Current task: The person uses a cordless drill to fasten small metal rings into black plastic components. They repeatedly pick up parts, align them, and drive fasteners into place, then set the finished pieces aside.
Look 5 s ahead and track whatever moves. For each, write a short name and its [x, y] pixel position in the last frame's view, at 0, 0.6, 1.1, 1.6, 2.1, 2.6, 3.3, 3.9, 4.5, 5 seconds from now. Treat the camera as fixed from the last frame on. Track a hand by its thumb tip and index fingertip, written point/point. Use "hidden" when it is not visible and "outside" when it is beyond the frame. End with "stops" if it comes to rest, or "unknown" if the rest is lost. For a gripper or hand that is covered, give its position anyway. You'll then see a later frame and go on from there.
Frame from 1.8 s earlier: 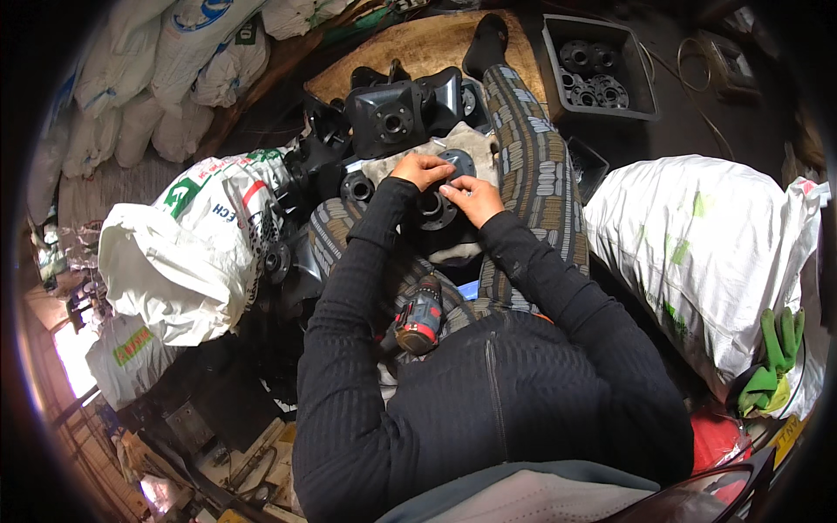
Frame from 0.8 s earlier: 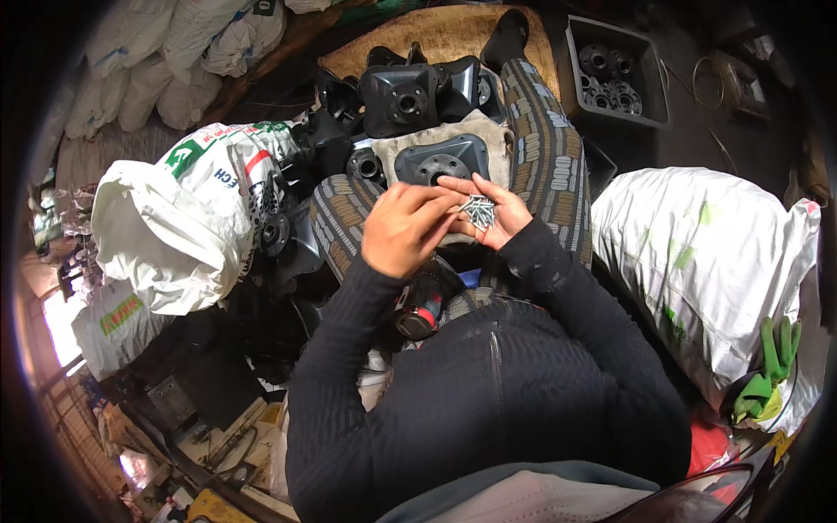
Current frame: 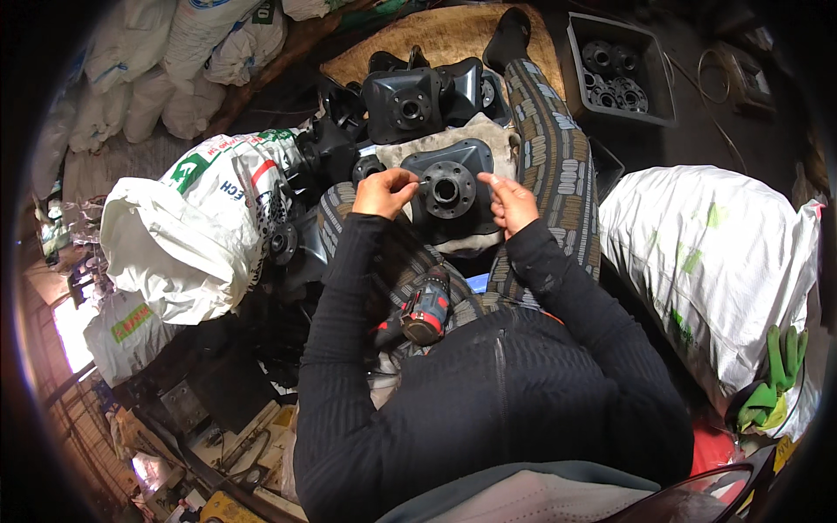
blue and red cordless drill: [425, 310] [425, 310] [425, 310] [425, 310] [426, 306] [360, 212] [369, 213] [389, 197] [382, 201] [414, 275]
black plastic horn: [449, 187] [463, 183] [465, 180] [461, 181] [453, 184] [453, 179] [455, 175] [458, 170] [458, 173] [453, 187]
handful of silver screws: hidden hidden hidden hidden hidden hidden hidden hidden [501, 193] [507, 230]
left hand: [416, 187]/[414, 181] [413, 183]/[411, 178] [413, 177]/[415, 175] [416, 180]/[416, 177] [409, 332]/[407, 285] [377, 247]/[366, 219] [381, 245]/[376, 216] [379, 235]/[389, 199] [385, 241]/[386, 212] [421, 296]/[430, 259]
right hand: [490, 180]/[478, 180] [456, 182]/[455, 191] [453, 174]/[455, 185] [457, 184]/[466, 188] [462, 186]/[471, 189] [461, 189]/[472, 193] [460, 188]/[471, 194] [461, 192]/[470, 197] [477, 179]/[474, 186] [510, 194]/[471, 197]

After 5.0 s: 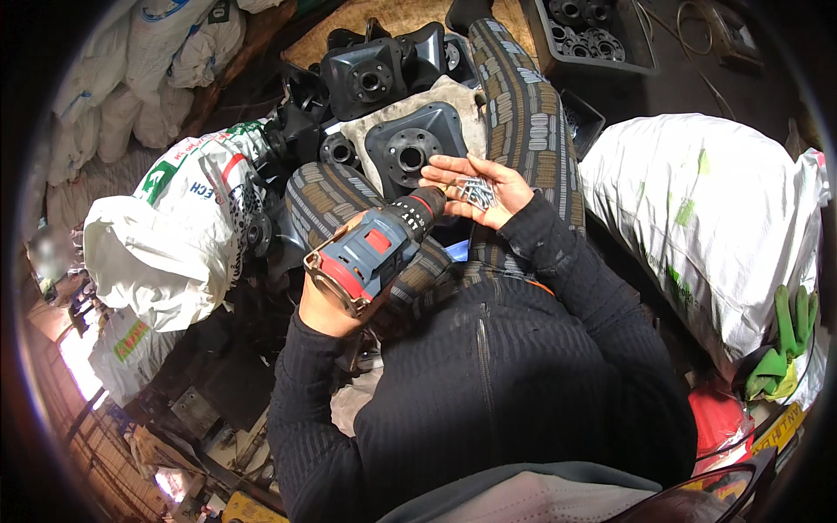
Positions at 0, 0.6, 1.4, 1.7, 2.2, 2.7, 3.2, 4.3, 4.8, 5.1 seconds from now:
blue and red cordless drill: [373, 251] [367, 272] [390, 300] [346, 266] [338, 209] [348, 196] [345, 189] [370, 176] [368, 164] [366, 239]
black plastic horn: [415, 152] [415, 152] [415, 152] [415, 152] [411, 143] [411, 142] [410, 140] [412, 135] [414, 136] [413, 149]
handful of silver screws: [475, 192] [469, 228] [454, 229] [480, 205] hidden hidden hidden hidden hidden [481, 173]
left hand: [387, 272]/[390, 232] [375, 295]/[380, 264] [385, 309]/[375, 262] [356, 279]/[357, 247] [350, 229]/[355, 194] [357, 219]/[357, 178] [353, 216]/[350, 174] [376, 208]/[370, 151] [365, 197]/[368, 158] [376, 255]/[385, 220]
right hand: [473, 153]/[432, 162] [450, 204]/[435, 208] [442, 196]/[427, 206] [463, 166]/[448, 171] [431, 142]/[442, 160] [432, 144]/[443, 163] [427, 140]/[423, 141] [424, 144]/[417, 142] [423, 138]/[416, 138] [468, 139]/[450, 141]

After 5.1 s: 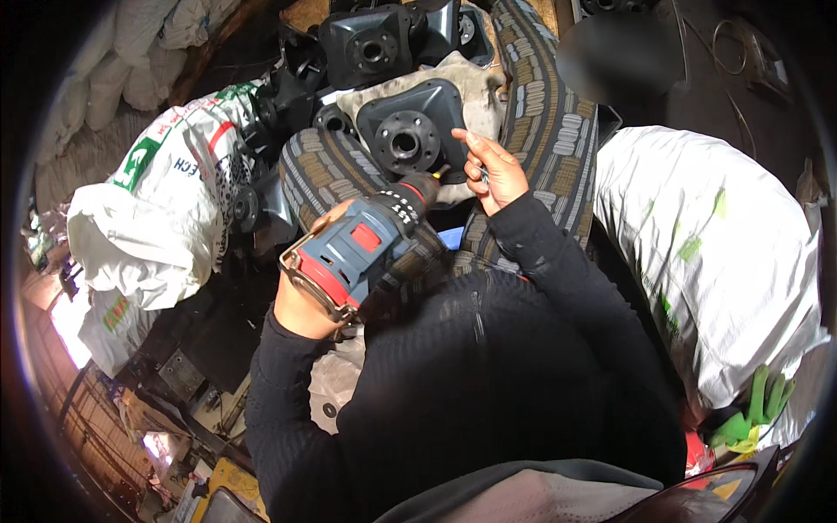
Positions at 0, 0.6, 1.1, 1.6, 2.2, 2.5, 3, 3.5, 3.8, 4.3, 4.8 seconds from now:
blue and red cordless drill: [356, 248] [354, 261] [351, 279] [362, 282] [335, 257] [339, 237] [346, 261] [331, 241] [364, 270] [368, 279] [348, 286]
black flange ring with holes: [405, 143] [405, 143] [405, 143] [405, 143] [405, 143] [408, 150] [406, 161] [406, 154] stops
handful of silver screws: [484, 175] [455, 207] [457, 222] [438, 224] hidden hidden hidden hidden [473, 201] [464, 218] hidden
left hand: [365, 266]/[377, 232] [355, 285]/[361, 252] [352, 298]/[358, 270] [358, 297]/[354, 258] [343, 275]/[342, 244] [343, 262]/[344, 218] [353, 259]/[348, 211] [350, 259]/[352, 225] [367, 282]/[379, 249] [373, 302]/[375, 273] [364, 308]/[368, 286]
right hand: [474, 137]/[455, 136] [443, 172]/[415, 171] [443, 185]/[429, 190] [424, 183]/[408, 191] [459, 163]/[443, 167] [439, 153]/[432, 156] [433, 168]/[433, 171] [454, 155]/[441, 158] [477, 163]/[438, 166] [453, 182]/[421, 194] [453, 219]/[439, 217]

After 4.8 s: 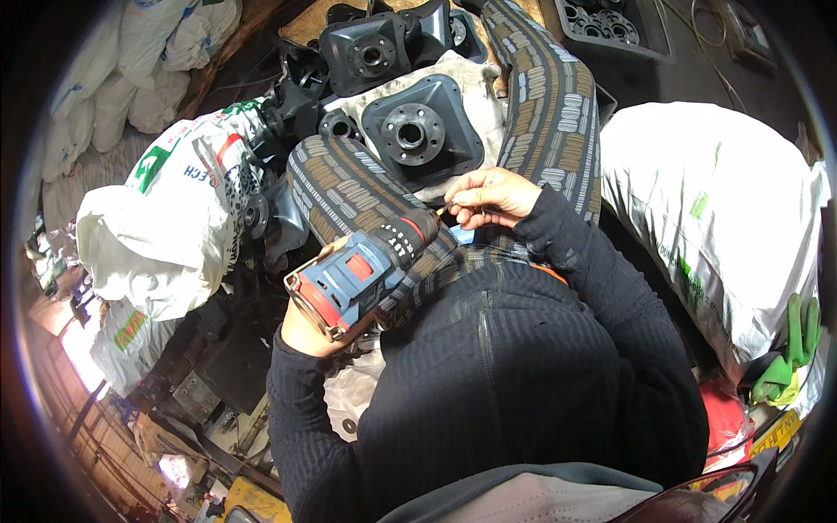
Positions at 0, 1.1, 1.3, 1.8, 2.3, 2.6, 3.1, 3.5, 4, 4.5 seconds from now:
blue and red cordless drill: [360, 272] [388, 227] [395, 228] [417, 248] [399, 275] stops
black plastic horn: [420, 131] [413, 113] [415, 115] [423, 115] [252, 293] [295, 334] hidden hidden hidden hidden
black flange ring with holes: [412, 135] [408, 130] [410, 132] [421, 120] [269, 289] [302, 326] hidden hidden hidden hidden
black plastic horn: hidden hidden hidden hidden hidden hidden hidden hidden [297, 112] [421, 141]
left hand: [377, 289]/[380, 262] [388, 221]/[390, 183] [407, 220]/[393, 158] [409, 276]/[386, 208] [266, 310]/[265, 299] [292, 334]/[289, 336] [174, 221]/[172, 227] [128, 275]/[127, 281] [274, 175]/[257, 105] [476, 180]/[479, 142]
right hand: [460, 195]/[447, 196] [421, 135]/[432, 155] [424, 142]/[434, 160] [438, 117]/[447, 132] [319, 198]/[326, 212] [443, 96]/[429, 99] [617, 70]/[592, 60] [626, 74]/[621, 73] [610, 54]/[621, 43] [610, 40]/[618, 38]

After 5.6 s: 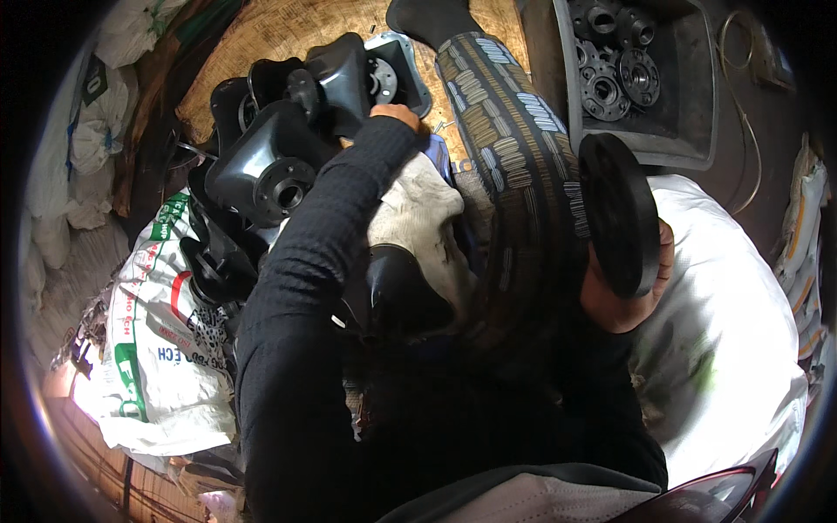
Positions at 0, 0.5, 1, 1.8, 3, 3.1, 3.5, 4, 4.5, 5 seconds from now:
black flange ring with holes: [619, 216] [611, 219] [605, 219] [616, 208] [629, 215] [626, 214] [626, 206] [645, 223] [651, 235] [649, 220]
black plastic horn with flange: [268, 167] [268, 167] [268, 167] [268, 167] [268, 167] [268, 167] [241, 103] [284, 119] stops
black plastic horn with flange: [390, 78] [358, 64] [354, 46] [381, 71] stops
black plastic horn with flange: [333, 81] [333, 81] [275, 31] hidden [277, 31] [277, 31] [277, 31] hidden hidden hidden
left hand: [403, 126]/[399, 127] [362, 92]/[363, 92] [353, 35]/[368, 9] [404, 76]/[409, 56] [408, 143]/[410, 133] [346, 152]/[346, 141] [222, 122]/[225, 99] [272, 162]/[269, 154] [290, 184]/[285, 185] [347, 173]/[343, 166]
right hand: [647, 252]/[631, 223] [641, 251]/[624, 227] [639, 248]/[619, 225] [642, 245]/[627, 221] [632, 254]/[632, 221] [628, 251]/[630, 219] [617, 241]/[626, 207] [617, 224]/[635, 188] [628, 230]/[646, 193] [618, 226]/[639, 185]

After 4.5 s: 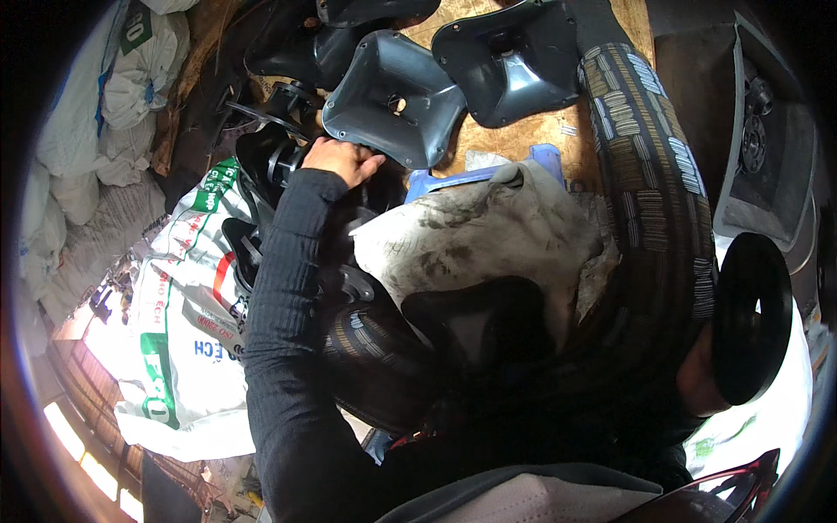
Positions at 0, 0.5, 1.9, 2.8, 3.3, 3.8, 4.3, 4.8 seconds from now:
blue and red cordless drill: [399, 441] [399, 441] [399, 441] [401, 444] [405, 456] [399, 447] [399, 462] [426, 469]
black flange ring with holes: [752, 318] [757, 308] [514, 346] [476, 337] stops
left hand: [379, 166]/[369, 165] [449, 167]/[442, 157] [449, 454]/[451, 439] [426, 465]/[419, 457] [421, 474]/[415, 470] [419, 472]/[414, 463] [415, 477]/[418, 478] [431, 483]/[422, 467]
right hand: [735, 308]/[754, 275] [733, 305]/[753, 269] [527, 380]/[522, 376] [536, 377]/[513, 354] [506, 385]/[486, 382] [506, 397]/[499, 398] [499, 402]/[491, 401] [497, 396]/[491, 392]

